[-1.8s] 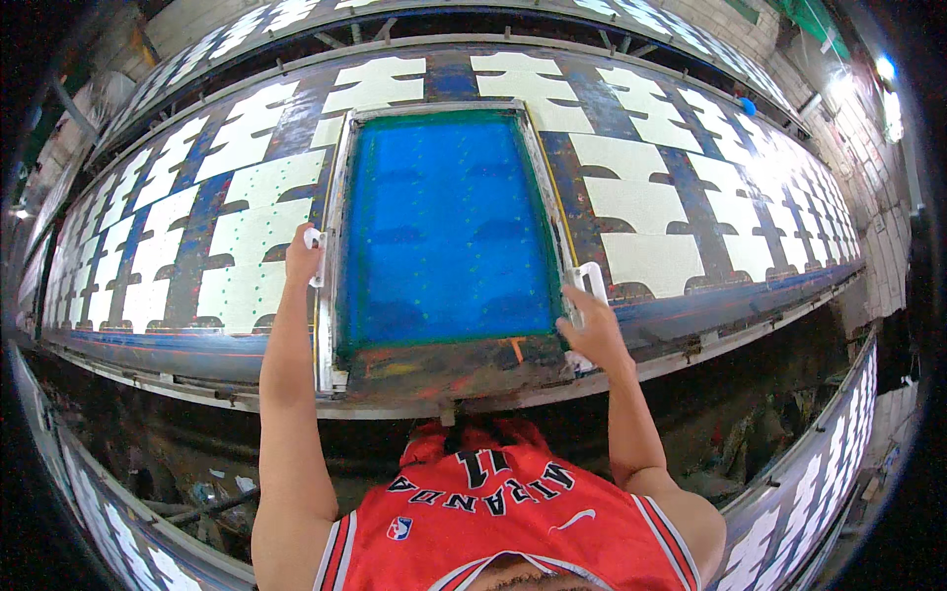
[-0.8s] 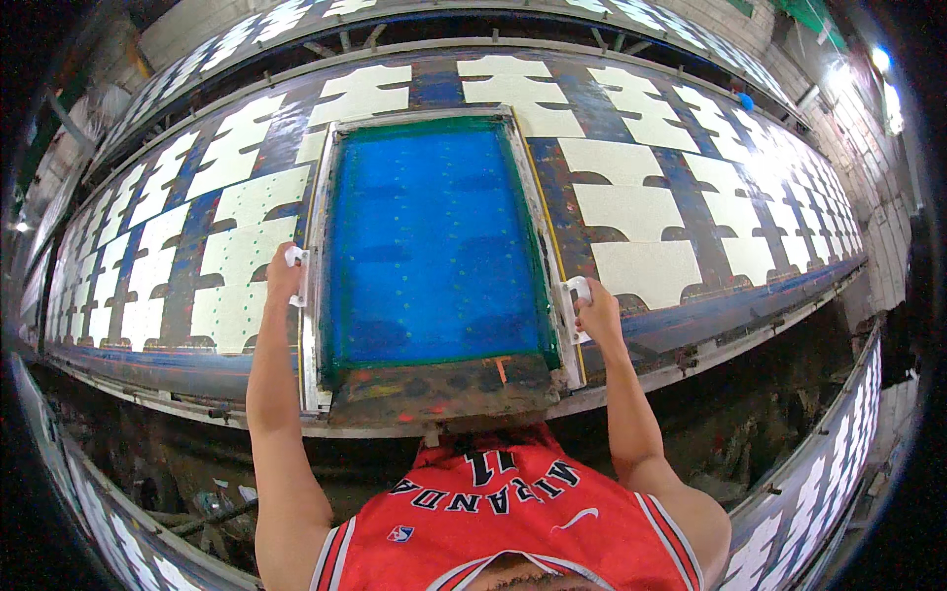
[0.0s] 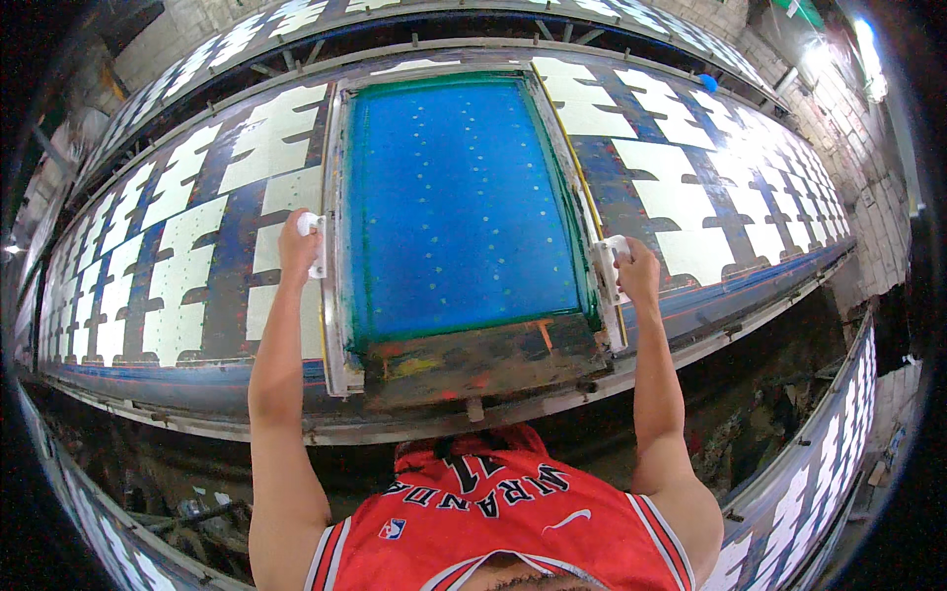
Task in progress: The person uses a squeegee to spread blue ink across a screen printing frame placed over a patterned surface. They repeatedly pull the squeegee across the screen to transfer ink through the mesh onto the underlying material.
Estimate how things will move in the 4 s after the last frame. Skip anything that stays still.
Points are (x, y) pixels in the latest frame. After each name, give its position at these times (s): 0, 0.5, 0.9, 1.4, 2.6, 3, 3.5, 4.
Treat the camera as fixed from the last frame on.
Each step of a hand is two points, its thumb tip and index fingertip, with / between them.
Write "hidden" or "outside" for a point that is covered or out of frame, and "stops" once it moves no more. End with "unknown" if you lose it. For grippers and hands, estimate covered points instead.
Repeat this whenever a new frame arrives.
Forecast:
screen printing frame with blue mesh and white handles: (462, 216) (513, 225) (518, 227) (518, 228) (536, 234) (535, 238) stops
long ink-stained wooden squeegee: (485, 362) (538, 364) (542, 363) (544, 365) (565, 361) stops
left hand: (315, 236)/(308, 212) (366, 244)/(358, 221) (370, 249)/(360, 227) (371, 257)/(360, 237) (399, 252)/(387, 231) stops
right hand: (620, 255)/(624, 242) (651, 264)/(652, 249) (651, 267)/(651, 255) (653, 265)/(654, 253) (665, 269)/(666, 257) stops

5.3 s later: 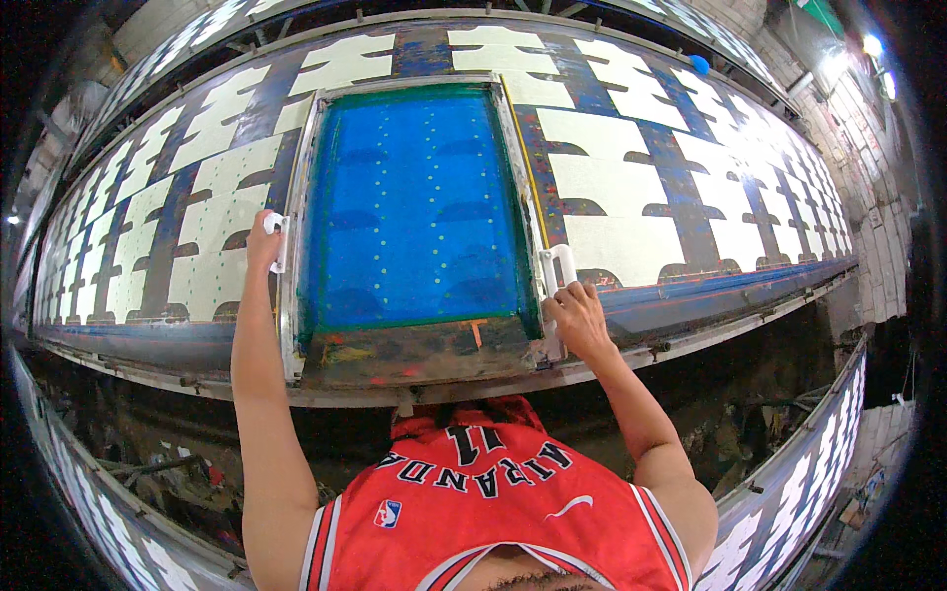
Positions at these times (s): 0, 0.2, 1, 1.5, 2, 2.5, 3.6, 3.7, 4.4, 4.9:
right hand: (558, 313)/(552, 306) (557, 313)/(552, 305) (557, 307)/(561, 298) (557, 310)/(557, 299) (572, 262)/(577, 262) (564, 221)/(566, 220) (548, 249)/(542, 244) (544, 249)/(539, 244) (543, 248)/(542, 243) (538, 203)/(532, 198)

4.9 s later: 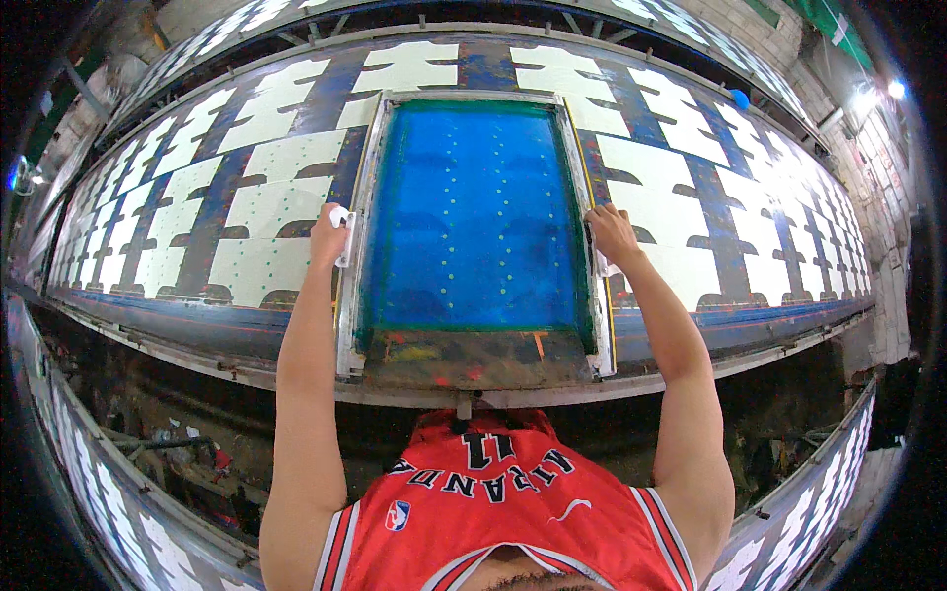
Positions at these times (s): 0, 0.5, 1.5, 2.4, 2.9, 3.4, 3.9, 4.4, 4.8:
left hand: (343, 228)/(336, 206) (343, 225)/(336, 206) (642, 273)/(642, 283) (596, 263)/(593, 259) (593, 232)/(586, 223) (586, 231)/(590, 223) (592, 275)/(594, 265) (592, 276)/(595, 268) (525, 233)/(522, 207)
right hand: (596, 226)/(591, 221) (590, 227)/(590, 224) (666, 168)/(659, 163) (624, 203)/(625, 204) (609, 244)/(612, 246) (611, 245)/(612, 248) stops

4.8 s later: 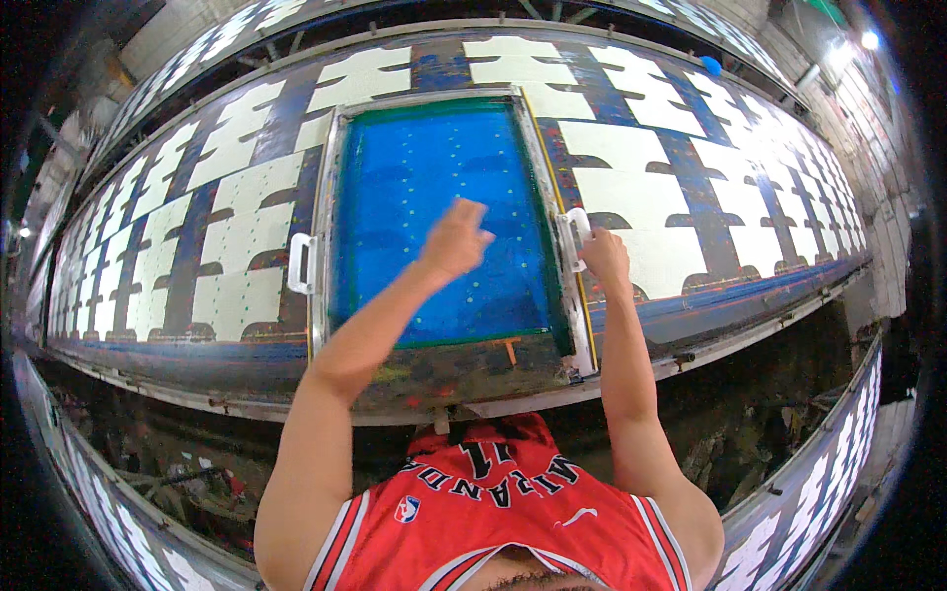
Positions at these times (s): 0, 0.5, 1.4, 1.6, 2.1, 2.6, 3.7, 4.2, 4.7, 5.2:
long ink-stained wooden squeegee: (451, 371) (453, 371) (458, 353) (461, 367) (458, 260) (442, 140) (451, 149) (467, 313) (463, 365) (459, 369)
left hand: (487, 237)/(481, 210) (316, 236)/(307, 234) (310, 240)/(311, 228) (309, 241)/(311, 227) (311, 243)/(309, 230) (310, 250)/(307, 235) (307, 251)/(295, 236) (309, 242)/(300, 241) (309, 240)/(300, 239) (304, 244)/(301, 256)
right hand: (587, 242)/(592, 238) (480, 409)/(466, 369) (464, 376)/(461, 360) (463, 389)/(464, 374) (456, 271)/(455, 256) (440, 139)/(442, 136) (450, 143)/(455, 141) (467, 323)/(468, 313) (473, 396)/(460, 365) (590, 238)/(595, 231)

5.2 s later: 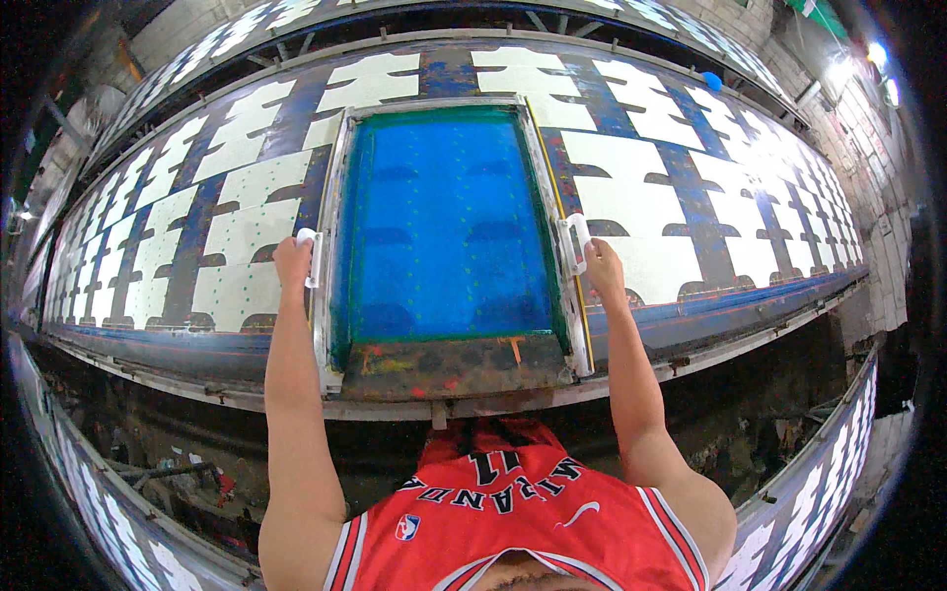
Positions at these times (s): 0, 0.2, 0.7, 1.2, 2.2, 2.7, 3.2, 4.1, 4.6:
screen printing frame with blue mesh and white handles: (447, 235) (446, 236) (446, 236) (457, 193) (621, 205) (624, 218) (626, 222) stops
long ink-stained wooden squeegee: (456, 368) (456, 368) (461, 370) (456, 350) (637, 334) (641, 341) (643, 343) (647, 340) (667, 334)
left hand: (308, 240)/(305, 251) (309, 239)/(302, 248) (309, 241)/(305, 251) (295, 191)/(292, 204) (480, 190)/(483, 207) (487, 208)/(489, 224) (491, 218)/(490, 234) (500, 222)/(492, 232) (518, 224)/(510, 207)
right hand: (589, 243)/(594, 238) (583, 233)/(587, 237) (582, 227)/(585, 241) (605, 206)/(604, 221) (714, 216)/(712, 222) (712, 226)/(707, 235) (714, 230)/(709, 236) (712, 230)/(709, 238) (697, 292)/(695, 281)

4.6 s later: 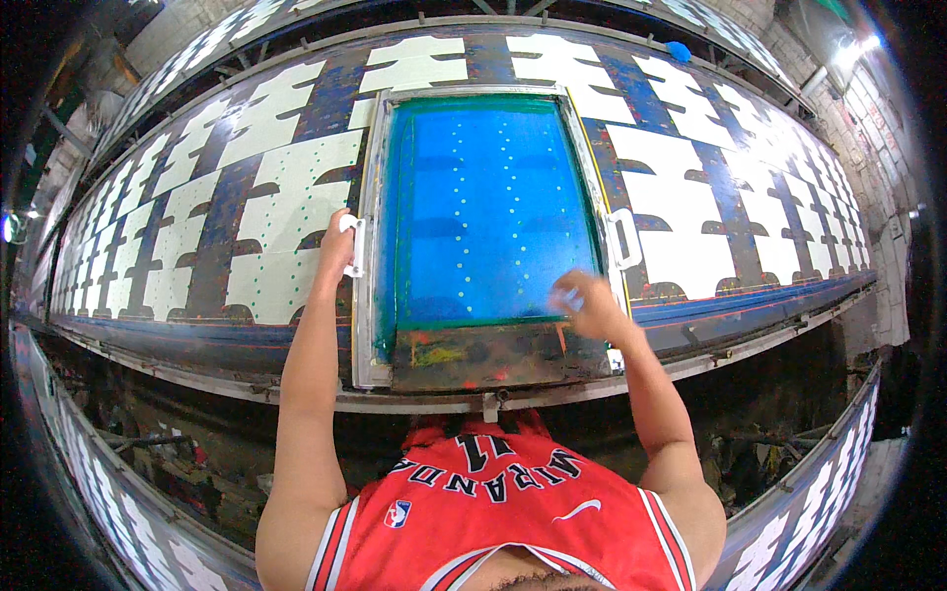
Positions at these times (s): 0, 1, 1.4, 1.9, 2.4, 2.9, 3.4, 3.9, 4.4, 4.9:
long ink-stained wooden squeegee: (500, 356) (506, 324) (505, 351) (505, 280) (488, 144) (483, 103) (485, 106) (494, 224) (506, 363) (506, 370)
right hand: (552, 307)/(557, 292) (515, 331)/(520, 324) (518, 359)/(525, 349) (518, 292)/(514, 275) (495, 148)/(498, 145) (490, 106)/(497, 100) (491, 106)/(497, 104) (506, 228)/(512, 224) (518, 381)/(514, 356) (526, 402)/(515, 364)

